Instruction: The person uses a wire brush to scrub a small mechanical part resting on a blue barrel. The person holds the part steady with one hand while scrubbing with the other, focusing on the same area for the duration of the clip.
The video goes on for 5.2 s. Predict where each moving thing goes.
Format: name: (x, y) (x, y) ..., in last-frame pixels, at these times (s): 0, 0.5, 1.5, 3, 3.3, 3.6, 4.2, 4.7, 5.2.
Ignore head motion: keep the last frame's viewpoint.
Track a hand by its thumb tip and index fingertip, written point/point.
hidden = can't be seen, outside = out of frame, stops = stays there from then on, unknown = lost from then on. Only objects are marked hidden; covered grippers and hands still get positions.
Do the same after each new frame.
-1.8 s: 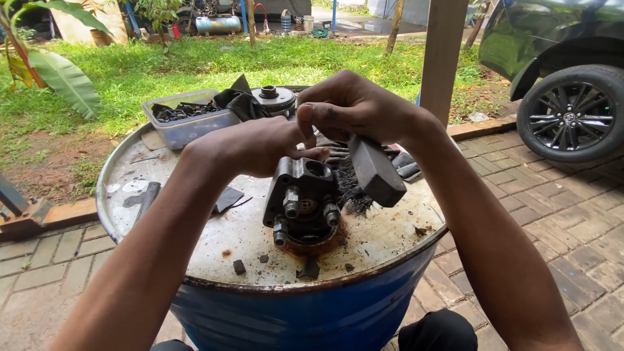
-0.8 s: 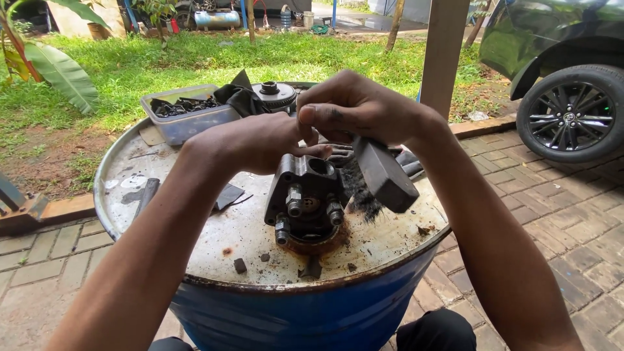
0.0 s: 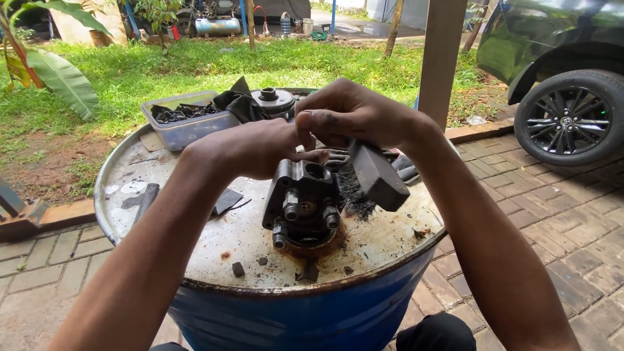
left hand: (299, 169)/(314, 162) (305, 168)/(304, 161) (287, 162)/(311, 164) (303, 162)/(314, 157) (284, 158)/(313, 157) (303, 160)/(313, 157) (295, 166)/(315, 161) (291, 162)/(309, 161) (295, 163)/(300, 159)
right hand: (301, 114)/(291, 140) (300, 119)/(296, 147) (295, 119)/(299, 156) (299, 118)/(303, 151) (298, 119)/(303, 150) (298, 124)/(300, 154) (301, 113)/(304, 144) (300, 117)/(300, 146) (295, 124)/(296, 153)

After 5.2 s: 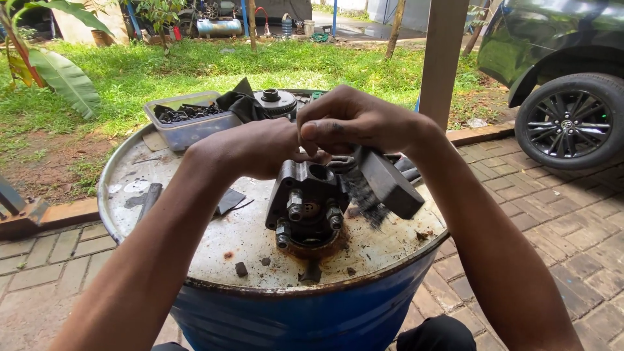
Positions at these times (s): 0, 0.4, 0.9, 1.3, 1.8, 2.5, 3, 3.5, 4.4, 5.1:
wire brush: (381, 185) (383, 186) (384, 188) (385, 190) (387, 194) (376, 179) (381, 186) (388, 194) (389, 199) (381, 185)
left hand: (299, 165)/(303, 162) (304, 165)/(313, 163) (303, 171)/(295, 165) (307, 171)/(299, 168) (310, 167)/(306, 164) (308, 166)/(315, 166) (302, 160)/(325, 165) (298, 168)/(299, 164) (303, 165)/(290, 161) (304, 164)/(296, 162)
right hand: (301, 126)/(301, 155) (299, 129)/(300, 155) (302, 130)/(292, 157) (301, 131)/(297, 157) (303, 137)/(289, 157) (305, 120)/(305, 151) (301, 126)/(292, 156) (302, 137)/(298, 162) (303, 142)/(304, 164) (303, 128)/(302, 158)

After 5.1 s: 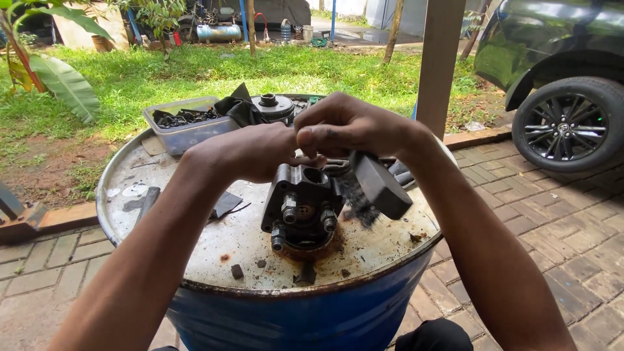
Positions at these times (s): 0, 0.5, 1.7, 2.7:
wire brush: (373, 187) (377, 189) (375, 188) (379, 200)
left hand: (300, 167)/(292, 165) (300, 169)/(294, 165) (305, 165)/(294, 162) (313, 172)/(287, 157)
right hand: (296, 132)/(297, 161) (295, 138)/(301, 161) (295, 133)/(295, 153) (294, 153)/(298, 171)

